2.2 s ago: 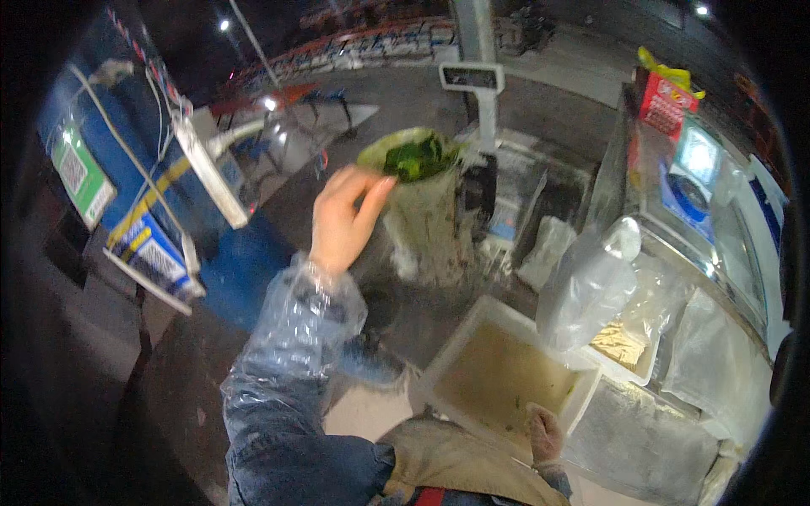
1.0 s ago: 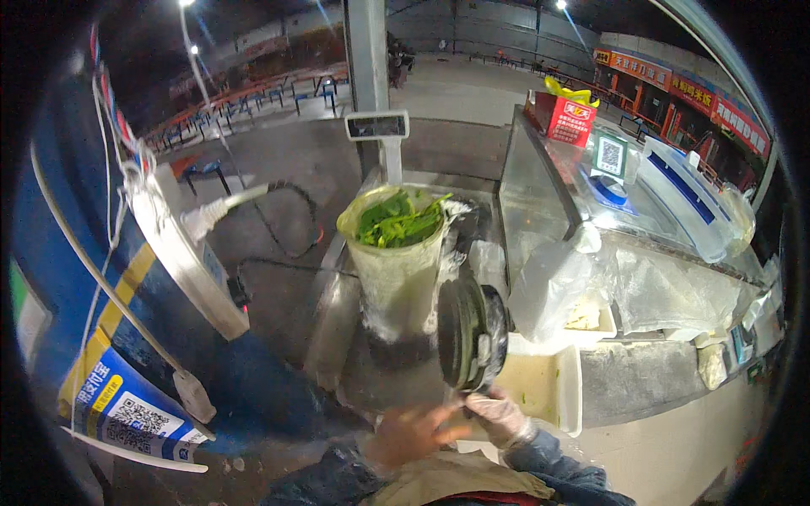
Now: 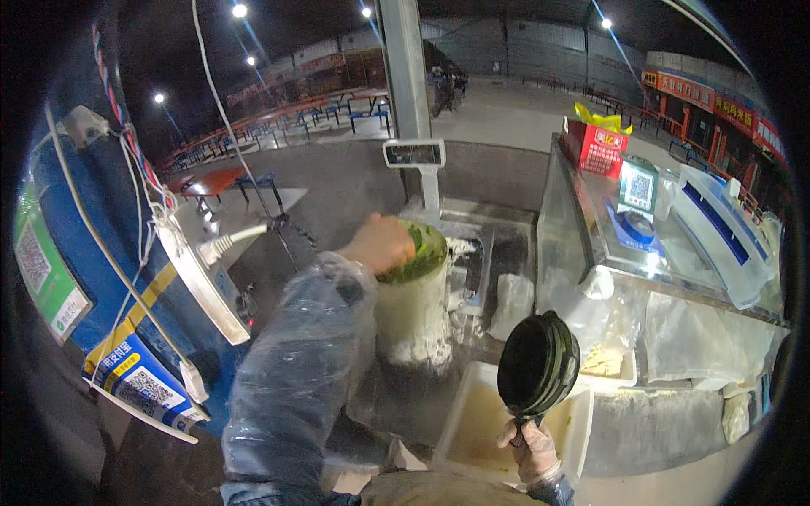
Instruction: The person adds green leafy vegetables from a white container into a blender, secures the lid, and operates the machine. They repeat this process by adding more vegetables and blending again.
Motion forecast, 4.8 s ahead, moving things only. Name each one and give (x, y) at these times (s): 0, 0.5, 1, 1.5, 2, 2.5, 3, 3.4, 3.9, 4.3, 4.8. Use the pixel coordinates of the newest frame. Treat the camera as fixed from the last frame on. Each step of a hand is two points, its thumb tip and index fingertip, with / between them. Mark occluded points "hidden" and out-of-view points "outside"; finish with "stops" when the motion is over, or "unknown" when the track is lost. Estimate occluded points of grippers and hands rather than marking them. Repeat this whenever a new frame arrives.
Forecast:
round black blender lid: (538, 366) (557, 395) (541, 418) (549, 422) (554, 398) (535, 277) (409, 230) (409, 237) stops
left hand: (404, 255)/(406, 253) (440, 413)/(447, 400) (468, 387)/(476, 384) (428, 426)/(429, 420) (483, 428)/(486, 424) (394, 249)/(391, 238) (361, 292)/(362, 282) (387, 212)/(382, 202) (386, 235)/(383, 221) (396, 240)/(374, 227) (399, 242)/(373, 235)
right hand: (532, 423)/(512, 422) (541, 444)/(529, 451) (529, 463)/(519, 467) (533, 465)/(522, 465) (532, 458)/(525, 455) (549, 350)/(535, 355) (446, 258)/(473, 238) (438, 258)/(460, 231) (435, 283)/(457, 238) (455, 261)/(465, 228) (475, 214)/(468, 228)

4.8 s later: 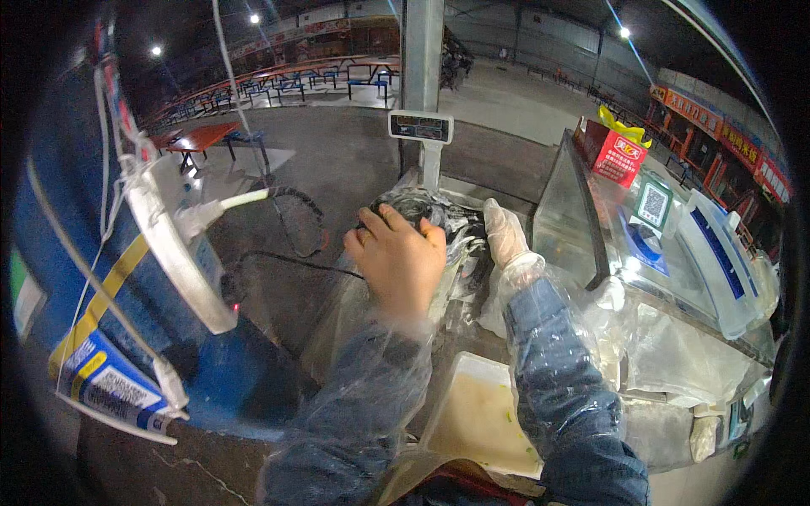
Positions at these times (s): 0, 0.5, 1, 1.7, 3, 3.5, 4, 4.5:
white rectangular plastic tub: (486, 421) (486, 421) (500, 420) (500, 414) (502, 414) (502, 413) (505, 414) (495, 417)
left hand: (411, 222)/(383, 211) (376, 369)/(376, 357) (396, 361)/(386, 345) (390, 358)/(381, 341) (392, 353)/(379, 340) (400, 359)/(382, 340) (407, 363)/(382, 343) (435, 421)/(422, 420)
right hand: (491, 201)/(477, 214) (512, 346)/(510, 340) (521, 471)/(516, 473) (544, 465)/(534, 475) (545, 466)/(533, 475) (546, 464)/(533, 475) (552, 470)/(539, 478) (550, 437)/(552, 431)

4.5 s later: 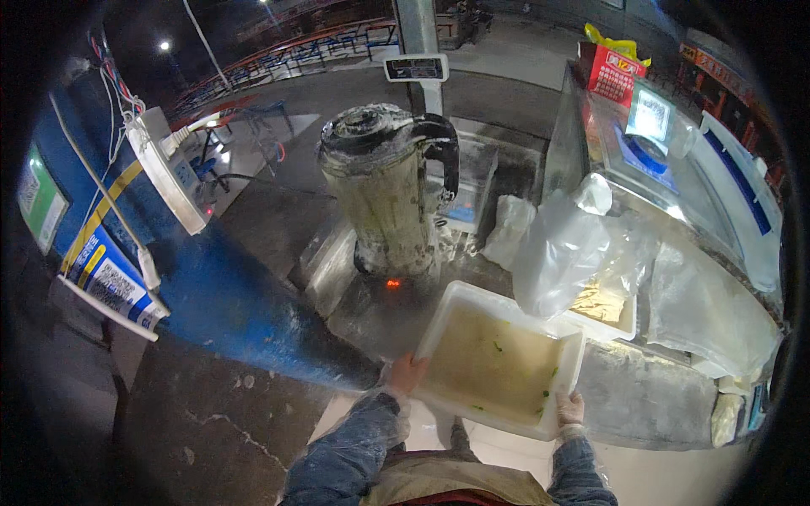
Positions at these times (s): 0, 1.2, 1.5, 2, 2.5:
white rectangular plastic tub: (496, 362) (201, 477) (158, 487) (129, 501) outside
left hand: (430, 360)/(420, 359) outside outside outside unknown
right hand: (557, 391)/(560, 385) (224, 435)/(223, 428) (153, 445)/(155, 444) (121, 466)/(125, 468) (116, 475)/(119, 476)

